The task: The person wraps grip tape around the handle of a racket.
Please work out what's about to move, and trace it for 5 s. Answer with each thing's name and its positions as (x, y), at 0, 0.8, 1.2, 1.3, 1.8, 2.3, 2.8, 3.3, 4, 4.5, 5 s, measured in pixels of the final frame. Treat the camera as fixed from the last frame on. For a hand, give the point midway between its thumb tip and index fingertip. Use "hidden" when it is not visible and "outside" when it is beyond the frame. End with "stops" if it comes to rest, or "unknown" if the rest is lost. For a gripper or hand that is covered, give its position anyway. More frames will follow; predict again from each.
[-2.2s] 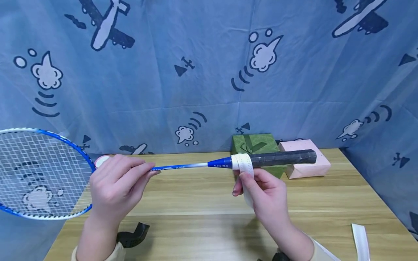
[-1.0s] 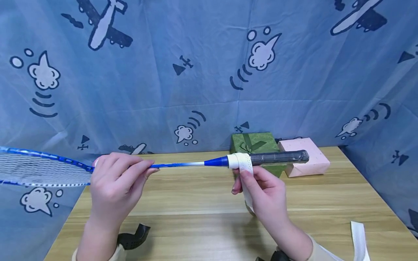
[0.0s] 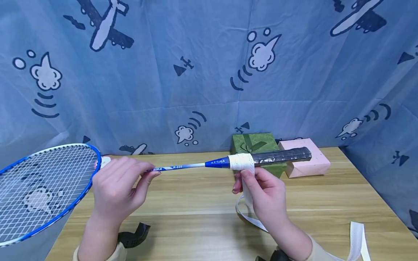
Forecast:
blue and white badminton racket: (170, 168) (165, 166) (167, 168) (167, 168) (166, 169) (167, 173) (161, 167) (165, 167) (166, 170) (166, 166) (164, 170)

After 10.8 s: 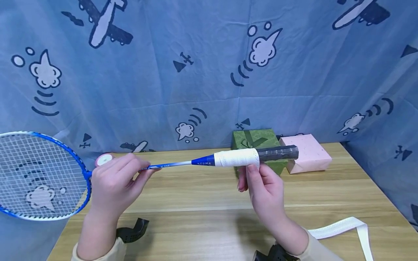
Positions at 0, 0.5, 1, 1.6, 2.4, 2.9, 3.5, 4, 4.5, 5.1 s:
blue and white badminton racket: (161, 166) (161, 163) (161, 165) (158, 161) (158, 162) (158, 163) (159, 164) (156, 157) (158, 163) (157, 162)
left hand: (159, 167) (161, 166) (164, 165) (160, 160) (155, 164) (156, 164) (158, 165) (156, 156) (156, 159) (150, 160)

